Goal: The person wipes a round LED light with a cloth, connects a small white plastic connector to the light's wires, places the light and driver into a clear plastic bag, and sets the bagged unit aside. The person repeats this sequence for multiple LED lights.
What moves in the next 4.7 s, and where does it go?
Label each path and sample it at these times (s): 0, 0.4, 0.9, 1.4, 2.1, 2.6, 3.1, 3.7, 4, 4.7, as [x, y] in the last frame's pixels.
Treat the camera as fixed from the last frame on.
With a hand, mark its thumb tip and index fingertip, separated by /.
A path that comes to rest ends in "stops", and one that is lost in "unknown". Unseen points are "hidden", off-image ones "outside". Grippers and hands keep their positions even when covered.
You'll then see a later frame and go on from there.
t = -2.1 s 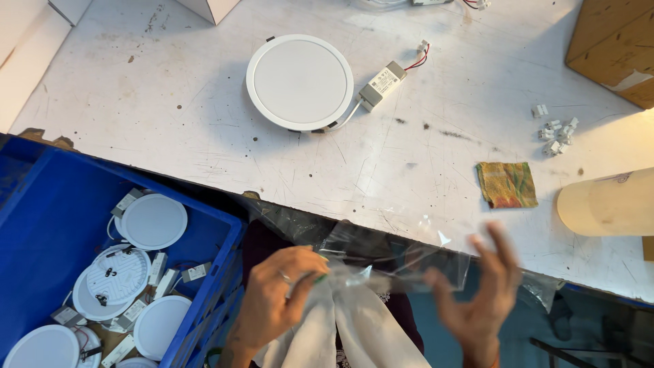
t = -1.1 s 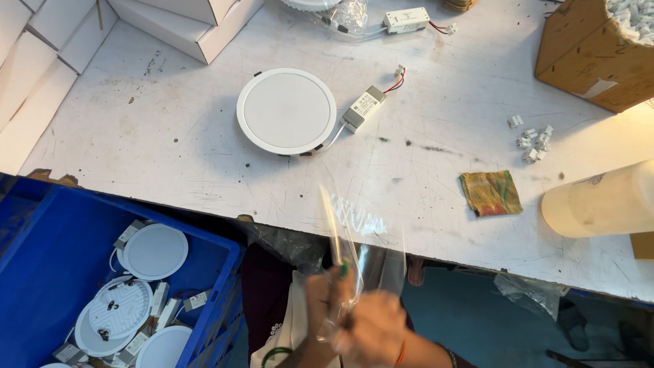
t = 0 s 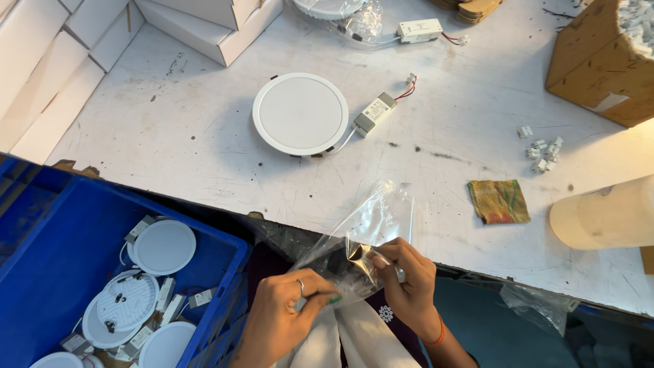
clear plastic bag: [363, 245] [370, 250] [368, 245] [349, 226] [345, 244] [339, 240] [320, 223] [328, 229] [325, 253] [263, 254]
left hand: [336, 299]/[338, 291] [343, 294]/[328, 294] [328, 256]/[330, 280] [360, 254]/[359, 289] [351, 280]/[349, 287] [347, 301]/[352, 296] [360, 300]/[334, 300] [325, 285]/[312, 286] [261, 286]/[284, 280] [202, 288]/[203, 250]
right hand: [376, 256]/[374, 259] [366, 300]/[366, 277] [393, 277]/[392, 265] [359, 298]/[369, 308] [386, 234]/[405, 258] [367, 249]/[388, 234] [349, 306]/[359, 297] [366, 255]/[389, 218] [390, 248]/[399, 216] [336, 250]/[331, 235]

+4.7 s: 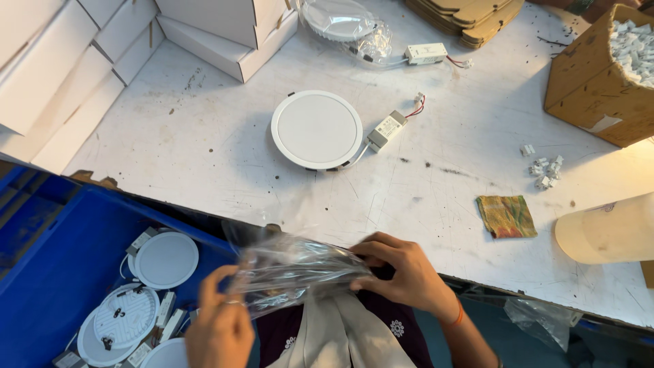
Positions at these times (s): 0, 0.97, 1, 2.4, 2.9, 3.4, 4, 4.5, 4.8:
clear plastic bag: [294, 268] [233, 173] [236, 172] [218, 165] [245, 139] [344, 117] [379, 108] [385, 123] [369, 123]
round white LED light with driver: [317, 129] [317, 122] [318, 122] [321, 106] [331, 134] [361, 151] [368, 190] [369, 182] [375, 154]
left hand: [231, 302]/[234, 264] [232, 218]/[216, 161] [234, 213]/[220, 157] [250, 177]/[217, 120] [300, 123]/[265, 104] [359, 109]/[348, 103] [349, 125]/[386, 59] [351, 157]/[397, 110] [334, 165]/[366, 116]
right hand: [367, 263]/[362, 249] [322, 163]/[282, 130] [323, 162]/[279, 133] [300, 139]/[288, 84] [343, 124]/[338, 108] [390, 150]/[409, 92] [405, 162]/[407, 92] [406, 144]/[390, 116] [421, 125]/[413, 105]

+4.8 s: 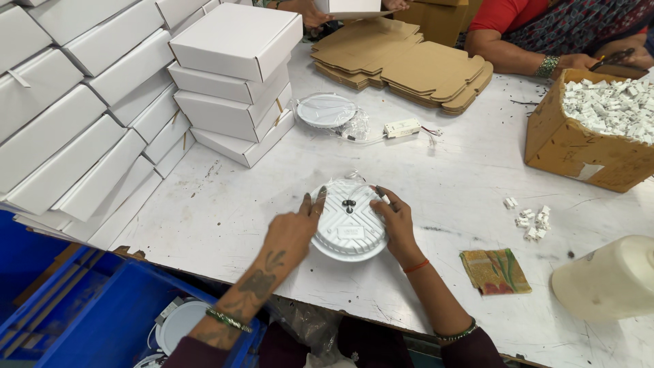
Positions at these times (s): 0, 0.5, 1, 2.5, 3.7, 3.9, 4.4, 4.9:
clear plastic bag: [327, 194] [306, 201] [310, 191] [354, 199] [303, 224] [299, 231] [256, 243] [266, 253]
round white LED light with driver: [348, 220] [327, 215] [329, 203] [352, 183] [295, 222] [292, 230] [240, 249] [262, 257]
left hand: [299, 233]/[325, 189] [351, 221]/[359, 170] [333, 242]/[358, 198] [336, 246]/[333, 252] [294, 225]/[296, 216] [285, 230]/[283, 223] [242, 255]/[244, 246] [259, 268]/[266, 258]
right hand: [368, 192]/[365, 176] [344, 207]/[343, 191] [353, 198]/[347, 180] [366, 197]/[376, 182] [341, 215]/[343, 182] [361, 197]/[357, 187] [326, 246]/[315, 219] [327, 296]/[336, 261]

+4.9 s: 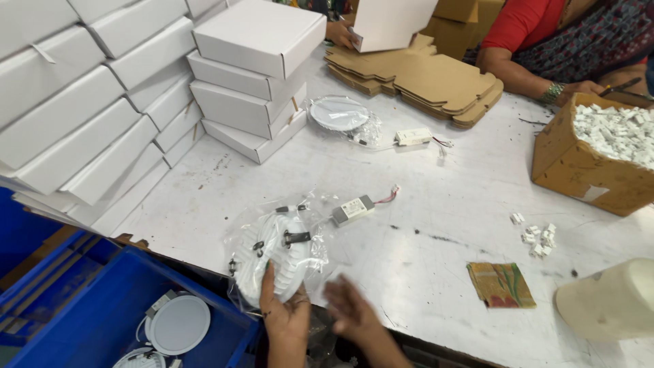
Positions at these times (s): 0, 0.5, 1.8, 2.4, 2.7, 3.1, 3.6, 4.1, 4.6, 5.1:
clear plastic bag: [276, 254] [346, 286] [460, 333] outside outside outside outside outside outside [366, 318]
round white LED light with driver: [272, 258] [343, 291] [424, 330] outside outside outside outside outside outside [350, 307]
left hand: [270, 268]/[276, 259] [353, 321]/[373, 323] [409, 362]/[407, 315] outside outside outside outside outside outside [365, 313]/[373, 306]
right hand: [337, 302]/[345, 266] [396, 255]/[373, 261] [488, 303]/[463, 292] outside outside outside outside outside outside [465, 362]/[479, 350]

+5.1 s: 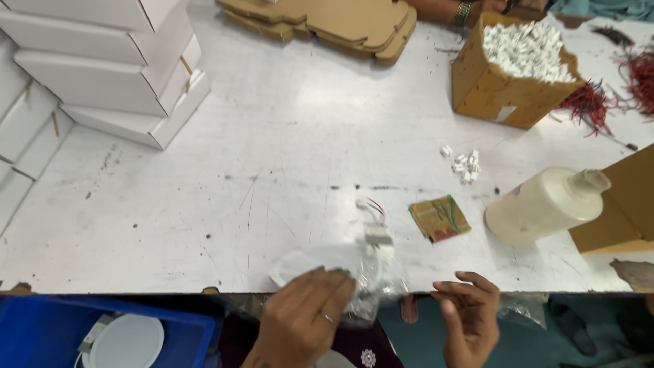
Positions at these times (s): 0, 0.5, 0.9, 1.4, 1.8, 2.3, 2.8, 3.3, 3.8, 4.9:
clear plastic bag: [337, 278] [305, 196] [295, 112] [280, 74] stops
round white LED light with driver: [319, 272] [304, 194] [295, 111] [282, 71] stops
left hand: [340, 286]/[347, 277] [331, 244]/[353, 236] [288, 160]/[301, 138] [275, 232]/[269, 211] [231, 301]/[221, 276] [160, 357]/[162, 367] [128, 364]/outside [136, 362]/outside [132, 358]/outside [140, 358]/outside
right hand: [443, 298]/[454, 284] [405, 253]/[407, 246] [398, 250]/[401, 246] [399, 255]/[402, 251] [397, 261]/[399, 259] [325, 302]/[319, 299] [222, 299]/[229, 275] [245, 317]/[240, 305] [201, 321]/[196, 311] [239, 308]/[227, 301]

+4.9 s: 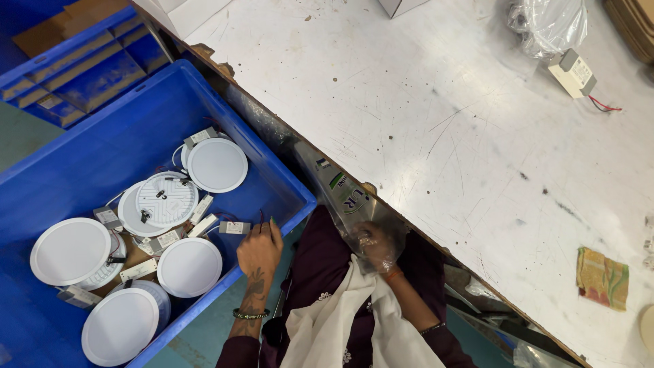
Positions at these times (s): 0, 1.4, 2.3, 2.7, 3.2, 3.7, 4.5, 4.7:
clear plastic bag: hidden [400, 247] [423, 281] [508, 360] outside [517, 328] [471, 306] [485, 309]
left hand: [272, 213]/[269, 228] [400, 237]/[398, 228] [392, 257]/[388, 258] [380, 255]/[370, 249] [416, 299]/[423, 284] [435, 276]/[434, 265] [467, 305]/[461, 297] [484, 315]/[481, 271]
right hand: [355, 228]/[349, 216] [421, 261]/[423, 261] [456, 297]/[451, 291] outside outside outside [514, 328]/[515, 312] [525, 320]/[520, 308]

